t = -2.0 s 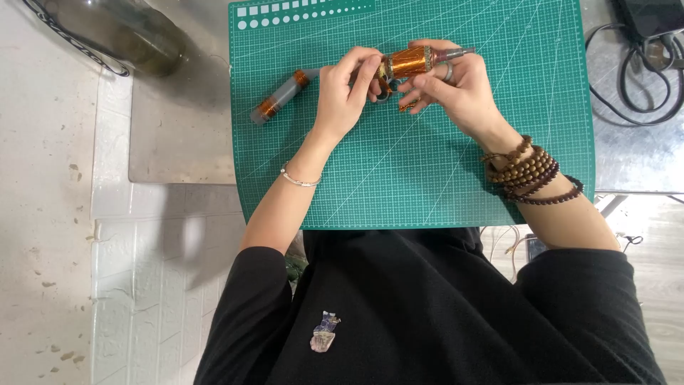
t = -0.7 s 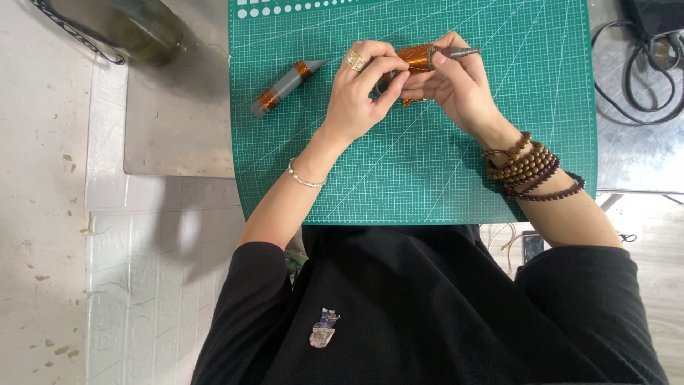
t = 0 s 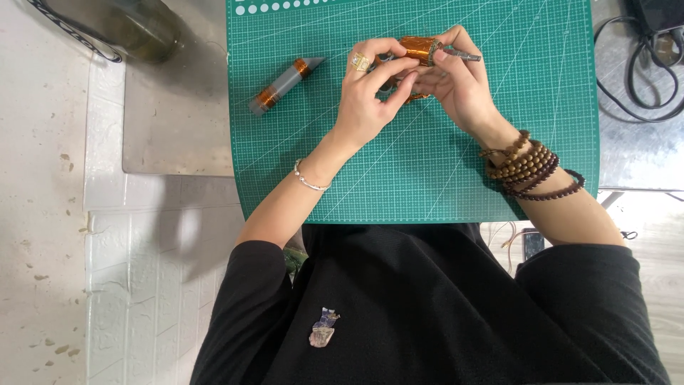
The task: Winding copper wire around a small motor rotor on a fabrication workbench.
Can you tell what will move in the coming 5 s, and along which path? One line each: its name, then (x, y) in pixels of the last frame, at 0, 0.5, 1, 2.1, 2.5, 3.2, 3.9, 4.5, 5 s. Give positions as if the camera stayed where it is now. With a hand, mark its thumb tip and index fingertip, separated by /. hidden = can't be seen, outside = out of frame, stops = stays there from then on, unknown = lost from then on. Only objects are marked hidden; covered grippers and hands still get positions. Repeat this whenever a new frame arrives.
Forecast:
copper-wound rotor with metal shaft: (419, 49) (418, 51) (410, 62) (417, 56) (419, 62) (420, 62) (415, 66) stops
left hand: (413, 73)/(415, 61) (413, 72)/(410, 67) (406, 79)/(401, 78) (395, 70)/(390, 71) (399, 68)/(396, 66) (405, 71)/(398, 64) (402, 79)/(396, 81) stops
right hand: (435, 51)/(435, 50) (429, 54)/(432, 54) (421, 64)/(426, 62) (436, 51)/(437, 54) (439, 55)/(437, 57) (441, 50)/(441, 59) (429, 61)/(432, 64) stops

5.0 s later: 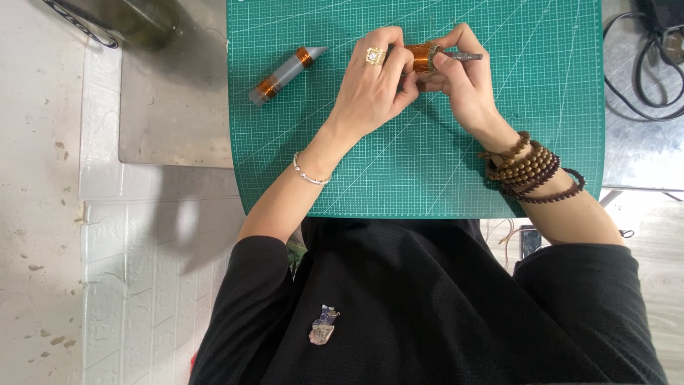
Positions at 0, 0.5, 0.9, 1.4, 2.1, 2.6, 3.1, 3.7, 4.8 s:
left hand: (408, 69)/(402, 70) (414, 63)/(411, 61) (416, 63)/(415, 57) (407, 61)/(405, 57) (415, 73)/(407, 73) (410, 70)/(403, 72) (418, 68)/(418, 61) (419, 71)/(412, 56) (419, 75)/(416, 45)
right hand: (436, 53)/(437, 52) (440, 49)/(442, 46) (439, 49)/(445, 46) (437, 53)/(442, 48) (432, 65)/(437, 56) (430, 66)/(434, 57) (443, 51)/(444, 48) (437, 56)/(437, 49) (415, 86)/(424, 48)

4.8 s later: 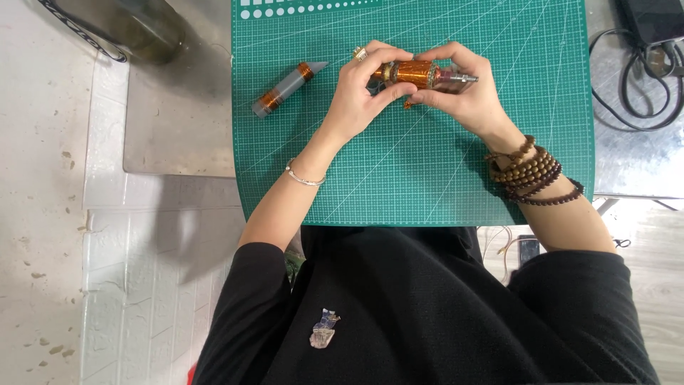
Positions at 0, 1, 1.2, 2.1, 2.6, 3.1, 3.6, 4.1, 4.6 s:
left hand: (414, 87)/(411, 59) (414, 83)/(408, 78) (412, 85)/(404, 85) (409, 79)/(405, 77) (409, 82)/(404, 78) (412, 80)/(412, 76) (408, 86)/(401, 85) stops
right hand: (411, 97)/(419, 61) (411, 85)/(423, 61) (411, 87)/(421, 65) (412, 84)/(428, 60) (412, 85)/(428, 61) (412, 82)/(432, 59) (407, 91)/(420, 69) stops

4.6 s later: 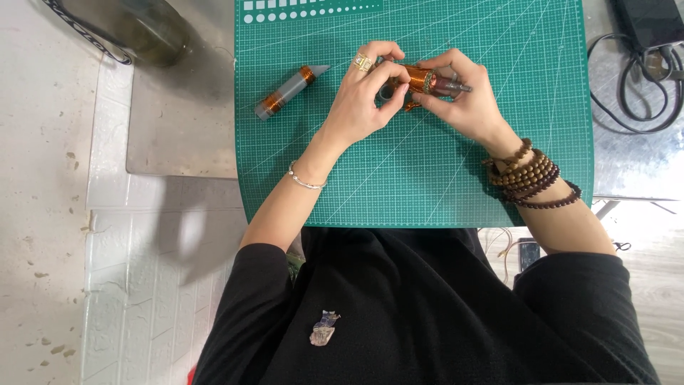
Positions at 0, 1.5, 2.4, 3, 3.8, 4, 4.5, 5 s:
copper-wound rotor with metal shaft: (420, 79) (417, 90) (416, 92) (420, 92) (415, 90) (414, 90) (418, 96) (426, 88)
left hand: (406, 84)/(402, 83) (407, 87)/(397, 89) (401, 84)/(398, 85) (405, 83)/(401, 86) (397, 84)/(393, 86) (398, 86)/(394, 86) (404, 97)/(400, 95) (404, 88)/(407, 76)
right hand: (411, 96)/(420, 70) (412, 104)/(417, 81) (410, 105)/(413, 84) (413, 103)/(416, 88) (409, 106)/(418, 83) (409, 106)/(419, 85) (410, 109)/(417, 89) (425, 106)/(436, 76)

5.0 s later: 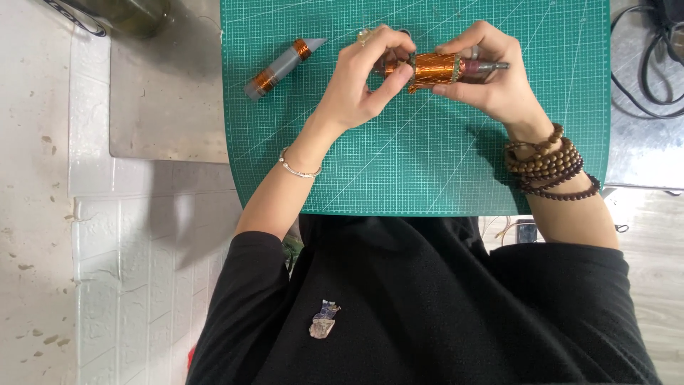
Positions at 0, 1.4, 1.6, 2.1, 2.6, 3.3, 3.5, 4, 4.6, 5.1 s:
copper-wound rotor with metal shaft: (435, 68) (428, 77) (431, 77) (436, 72) (437, 68) (438, 69) (439, 67) (436, 58) (442, 37) (457, 7)
left hand: (411, 69)/(414, 55) (423, 92)/(427, 67) (420, 92)/(427, 66) (422, 90)/(424, 55) (422, 85)/(423, 52) (424, 81)/(425, 56) (425, 78)/(428, 60) (422, 74)/(426, 68) (417, 62)/(421, 48) (419, 35)/(422, 5)
right hand: (432, 88)/(445, 54) (428, 95)/(436, 65) (430, 95)/(438, 64) (436, 91)/(438, 58) (439, 89)/(436, 47) (436, 91)/(437, 53) (437, 87)/(440, 51) (433, 79)/(439, 40) (437, 63)/(446, 23) (448, 32)/outside

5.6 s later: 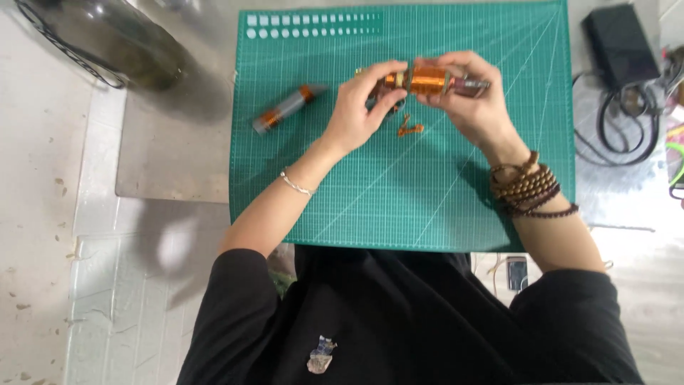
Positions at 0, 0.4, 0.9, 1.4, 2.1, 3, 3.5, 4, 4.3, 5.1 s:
copper-wound rotor with metal shaft: (429, 80) (430, 86) (427, 88) (425, 87) (420, 90) (414, 99) (414, 101) (414, 105) (412, 104) (414, 115)
left hand: (403, 93)/(405, 68) (405, 97)/(406, 77) (402, 98)/(405, 80) (400, 96)/(405, 77) (394, 98)/(400, 81) (384, 102)/(398, 89) (390, 105)/(410, 89) (407, 120)/(415, 92) (409, 118)/(412, 90) (413, 129)/(415, 100)
right hand: (431, 94)/(433, 63) (430, 104)/(430, 72) (429, 105)/(427, 73) (429, 105)/(423, 73) (429, 102)/(419, 80) (418, 116)/(414, 86) (420, 116)/(417, 87) (420, 119)/(416, 93) (418, 124)/(419, 89) (408, 136)/(418, 102)

